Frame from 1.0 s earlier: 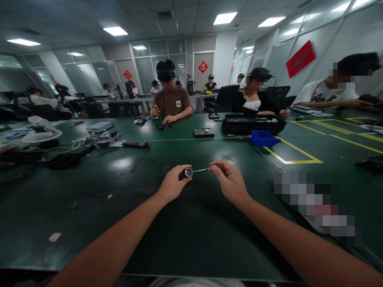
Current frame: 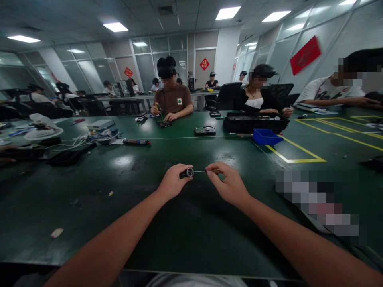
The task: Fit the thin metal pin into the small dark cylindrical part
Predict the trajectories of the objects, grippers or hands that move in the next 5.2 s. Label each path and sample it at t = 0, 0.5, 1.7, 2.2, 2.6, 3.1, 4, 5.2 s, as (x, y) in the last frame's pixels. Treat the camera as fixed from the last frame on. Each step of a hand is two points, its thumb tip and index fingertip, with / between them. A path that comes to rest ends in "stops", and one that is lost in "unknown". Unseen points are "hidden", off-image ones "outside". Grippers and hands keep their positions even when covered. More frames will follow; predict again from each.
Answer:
right hand: (209, 171)/(205, 172) (210, 169)/(207, 167) (212, 161)/(211, 166) (209, 168)/(207, 170) (209, 169)/(206, 165) (210, 166)/(210, 166) (210, 163)/(211, 169) (217, 158)/(214, 165)

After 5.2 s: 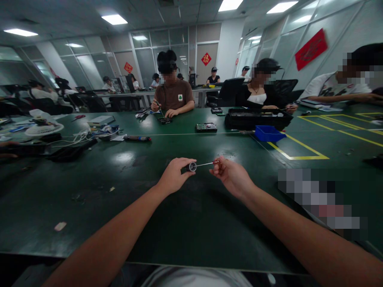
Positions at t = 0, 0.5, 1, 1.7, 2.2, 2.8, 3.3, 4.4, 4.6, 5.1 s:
right hand: (219, 155)/(215, 161) (216, 157)/(213, 162) (213, 163)/(210, 168) (214, 161)/(214, 162) (218, 155)/(216, 162) (212, 161)/(210, 166) (212, 163)/(207, 162) (217, 157)/(215, 160) stops

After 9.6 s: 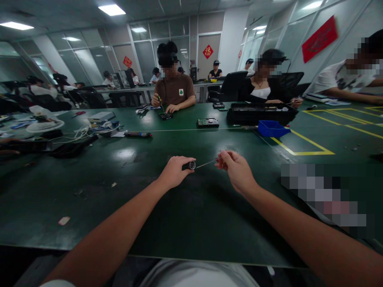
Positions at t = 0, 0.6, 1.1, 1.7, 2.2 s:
right hand: (220, 150)/(218, 156) (214, 155)/(212, 158) (214, 155)/(212, 157) (217, 156)/(214, 158) (218, 155)/(215, 158)

